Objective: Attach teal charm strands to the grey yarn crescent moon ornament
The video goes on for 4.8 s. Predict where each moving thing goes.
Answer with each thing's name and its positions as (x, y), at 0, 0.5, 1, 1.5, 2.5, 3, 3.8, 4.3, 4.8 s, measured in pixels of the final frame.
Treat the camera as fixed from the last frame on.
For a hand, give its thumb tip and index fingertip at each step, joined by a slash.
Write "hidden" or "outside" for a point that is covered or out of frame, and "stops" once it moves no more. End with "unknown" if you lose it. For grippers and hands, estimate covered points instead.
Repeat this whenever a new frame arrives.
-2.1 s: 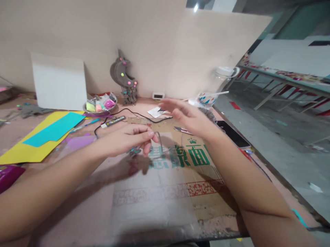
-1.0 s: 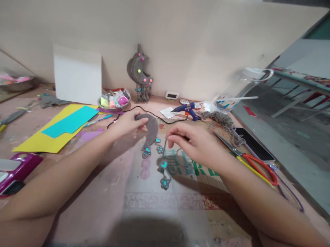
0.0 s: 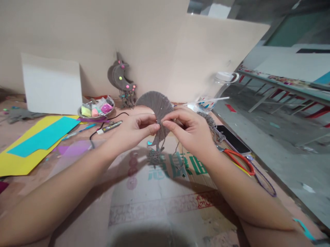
grey yarn crescent moon ornament: (160, 106) (161, 106) (160, 107) (156, 105) (151, 101) (151, 102) (151, 98) (155, 100) (165, 112)
yarn strand with teal heart and flower charms: (159, 150) (162, 147) (161, 148) (157, 144) (155, 143) (154, 142) (155, 145) (156, 142) (163, 151)
small pink thread snips: (185, 138) (185, 138) (185, 138) (185, 138) (185, 138) (180, 135) (179, 116) (182, 130) (182, 133)
left hand: (162, 126)/(158, 132) (168, 132)/(161, 129) (168, 134)/(158, 132) (163, 129)/(154, 125) (157, 122)/(151, 121) (155, 122)/(149, 122) (156, 121)/(149, 120) (160, 124)/(151, 122) (166, 136)/(161, 136)
right hand: (164, 121)/(163, 124) (168, 121)/(165, 122) (174, 118)/(171, 118) (186, 109)/(182, 97) (177, 122)/(175, 129) (182, 137)/(183, 137) (180, 124)/(174, 110) (166, 133)/(167, 125) (176, 132)/(173, 132)

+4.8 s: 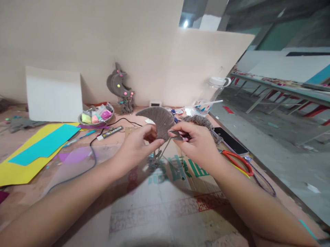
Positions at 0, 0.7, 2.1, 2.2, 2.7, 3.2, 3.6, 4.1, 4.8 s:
grey yarn crescent moon ornament: (161, 117) (156, 113) (150, 105) (149, 104) (155, 110) (159, 115) (160, 117) (158, 116) (151, 106)
yarn strand with teal heart and flower charms: (160, 154) (153, 152) (152, 145) (151, 144) (155, 149) (157, 154) (158, 156) (156, 155) (153, 149)
small pink thread snips: (178, 136) (178, 132) (170, 132) (167, 131) (175, 134) (177, 136) (173, 139) (180, 127) (164, 130)
left hand: (163, 140)/(159, 140) (160, 134)/(153, 134) (156, 129)/(150, 126) (155, 129)/(151, 125) (161, 134)/(153, 132) (164, 139)/(157, 137) (165, 141)/(157, 138) (162, 138)/(155, 137) (154, 130)/(150, 128)
right hand: (173, 135)/(170, 136) (171, 135)/(173, 135) (172, 138)/(169, 128) (170, 138)/(167, 128) (168, 136)/(166, 137) (173, 138)/(168, 138) (176, 141)/(167, 138) (172, 130)/(173, 123) (168, 135)/(164, 125)

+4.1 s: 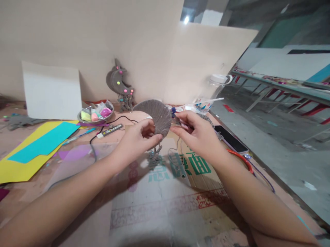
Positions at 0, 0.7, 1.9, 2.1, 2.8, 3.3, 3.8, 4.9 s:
grey yarn crescent moon ornament: (159, 113) (151, 103) (154, 106) (152, 105) (145, 103) (159, 129) (160, 140) (163, 140)
yarn strand with teal heart and flower charms: (157, 152) (154, 146) (154, 147) (152, 146) (150, 146) (168, 165) (165, 158) (165, 158)
small pink thread snips: (181, 124) (165, 128) (172, 125) (188, 109) (186, 121) (185, 131) stops
left hand: (163, 136)/(156, 135) (155, 128)/(151, 125) (159, 130)/(156, 127) (157, 129)/(152, 126) (152, 123)/(145, 121) (165, 142)/(158, 144) (161, 146)/(157, 135) (164, 145)/(163, 147)
right hand: (173, 128)/(174, 121) (169, 133)/(165, 123) (173, 130)/(168, 124) (192, 112)/(188, 107) (187, 127)/(188, 113) (166, 168)/(164, 171) (174, 165)/(169, 166) (177, 160)/(176, 164)

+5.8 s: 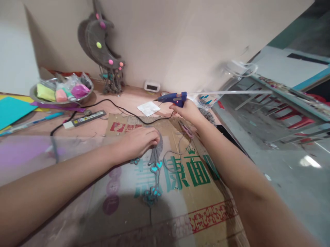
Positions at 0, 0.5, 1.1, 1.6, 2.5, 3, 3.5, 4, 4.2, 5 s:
yarn strand with teal heart and flower charms: (159, 165) (159, 165) (159, 165) (159, 165) (159, 165) (159, 165) (159, 165) (159, 165) (159, 165) (158, 175)
blue hot glue gun: (174, 99) (195, 134) (185, 145) (185, 145) (186, 145) (186, 148) (191, 101) (165, 101) stops
left hand: (157, 142)/(155, 144) (153, 148)/(151, 152) (153, 148)/(151, 152) (153, 148)/(150, 152) (153, 149)/(151, 152) (152, 149)/(150, 152) (155, 144)/(154, 147) (157, 143)/(156, 145) (157, 142)/(155, 145) (155, 147)/(155, 147)
right hand: (171, 107)/(172, 106) (188, 141)/(190, 143) (180, 152)/(177, 148) (180, 152)/(178, 148) (180, 153)/(179, 149) (182, 155)/(181, 148) (187, 109)/(187, 109) (163, 107)/(166, 108) (174, 114)/(178, 102) (164, 183)/(157, 174)

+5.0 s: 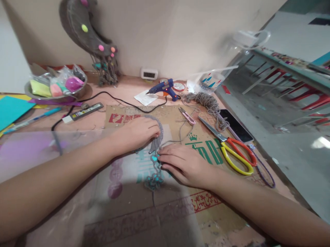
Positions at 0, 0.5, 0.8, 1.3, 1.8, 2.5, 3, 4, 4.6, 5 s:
small pink thread snips: (187, 117) (187, 117) (187, 117) (187, 117) (187, 117) (184, 114) (185, 114) (169, 139) stops
left hand: (155, 135)/(155, 135) (156, 135)/(156, 135) (158, 131)/(158, 131) (159, 132)/(159, 131) (156, 126)/(159, 126) (154, 122)/(152, 123) (151, 117)/(148, 124) (157, 129)/(154, 127) stops
right hand: (165, 168)/(158, 161) (163, 167)/(157, 161) (164, 166)/(157, 161) (164, 165)/(157, 161) (179, 145)/(175, 144) (186, 118)/(187, 115) (184, 118)/(183, 114) (173, 137)/(174, 139) stops

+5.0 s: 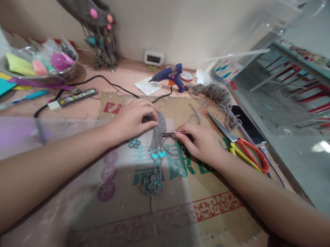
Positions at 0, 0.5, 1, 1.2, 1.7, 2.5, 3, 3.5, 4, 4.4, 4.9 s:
small pink thread snips: (172, 134) (173, 132) (173, 132) (172, 131) (175, 128) (176, 127) (177, 125) (175, 130) (175, 130) (173, 132) (172, 132)
left hand: (158, 123)/(156, 121) (159, 123)/(156, 121) (159, 123)/(156, 122) (158, 123)/(156, 121) (164, 128)/(163, 126) (163, 124)/(166, 122) (152, 107)/(151, 114) (151, 121)/(154, 121) (146, 120)/(143, 123) (154, 119)/(156, 117) (154, 124)/(158, 124)
right hand: (177, 134)/(177, 136) (177, 132)/(177, 134) (176, 132)/(176, 133) (177, 131)/(177, 132) (179, 130)/(178, 129) (179, 130)/(179, 129) (182, 128)/(181, 127) (180, 129)/(180, 130) (179, 130)/(179, 131) (177, 131)/(177, 133) (176, 131)/(176, 134)

